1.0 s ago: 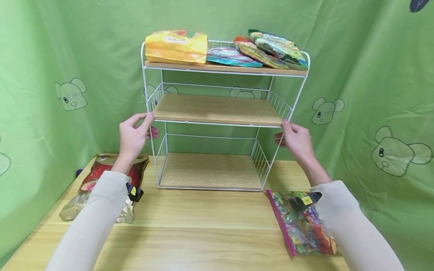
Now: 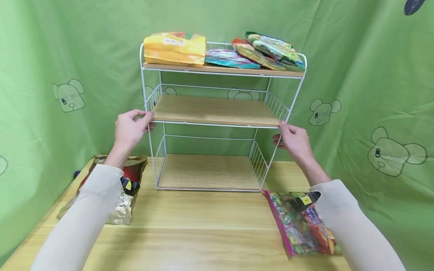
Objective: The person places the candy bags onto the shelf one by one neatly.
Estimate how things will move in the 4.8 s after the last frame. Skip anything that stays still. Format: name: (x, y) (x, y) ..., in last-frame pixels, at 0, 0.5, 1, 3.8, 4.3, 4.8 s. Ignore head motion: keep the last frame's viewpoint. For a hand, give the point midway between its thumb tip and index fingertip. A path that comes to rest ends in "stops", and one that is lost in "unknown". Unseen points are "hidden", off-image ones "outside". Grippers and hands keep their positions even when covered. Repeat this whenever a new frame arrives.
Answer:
pink-edged fruit candy bag: (309, 224) (309, 224) (309, 224) (312, 222) (306, 220) (300, 217)
right hand: (289, 123) (288, 124) (297, 130) (331, 210) unknown

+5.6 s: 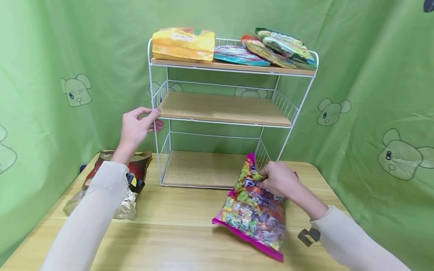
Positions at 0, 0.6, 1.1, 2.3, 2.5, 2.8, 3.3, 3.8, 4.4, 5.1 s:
pink-edged fruit candy bag: (255, 209) (221, 203) (218, 206) (216, 217) stops
right hand: (268, 183) (234, 180) (228, 181) (217, 187) (217, 188) (224, 182) (245, 183) (244, 203) (246, 201) (245, 194)

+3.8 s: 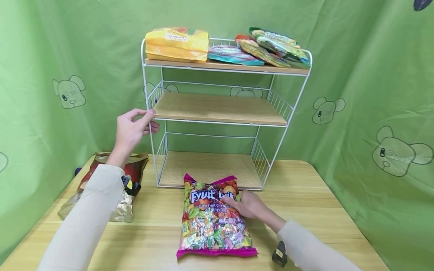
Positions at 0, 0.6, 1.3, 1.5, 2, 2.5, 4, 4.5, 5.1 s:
pink-edged fruit candy bag: (214, 216) (214, 217) (214, 215) (214, 216) (214, 216) (215, 215) (213, 199) (217, 182) (224, 156)
right hand: (241, 202) (243, 201) (242, 194) (239, 197) (236, 200) (242, 197) (233, 189) (240, 168) (252, 142)

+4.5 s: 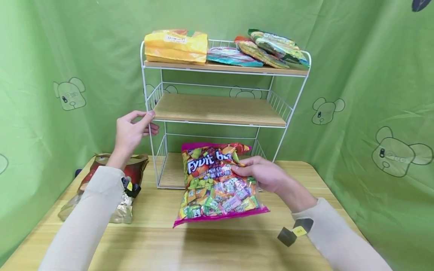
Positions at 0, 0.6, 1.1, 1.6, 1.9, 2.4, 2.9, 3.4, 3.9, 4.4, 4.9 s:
pink-edged fruit candy bag: (217, 183) (223, 157) (223, 118) (221, 110) (220, 109) (219, 110) (217, 109) (216, 109) (207, 107) (195, 105) (188, 103)
right hand: (240, 169) (251, 143) (253, 107) (252, 100) (252, 101) (251, 110) (258, 110) (255, 118) (244, 116) (230, 119) (223, 117)

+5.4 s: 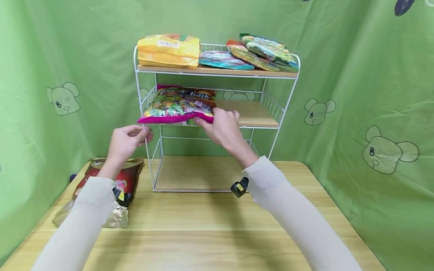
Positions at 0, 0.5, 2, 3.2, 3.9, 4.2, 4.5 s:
left hand: (161, 131) (163, 139) (162, 141) (163, 143) (163, 142) (162, 144) (142, 156)
right hand: (213, 119) (211, 117) (261, 109) (277, 152) stops

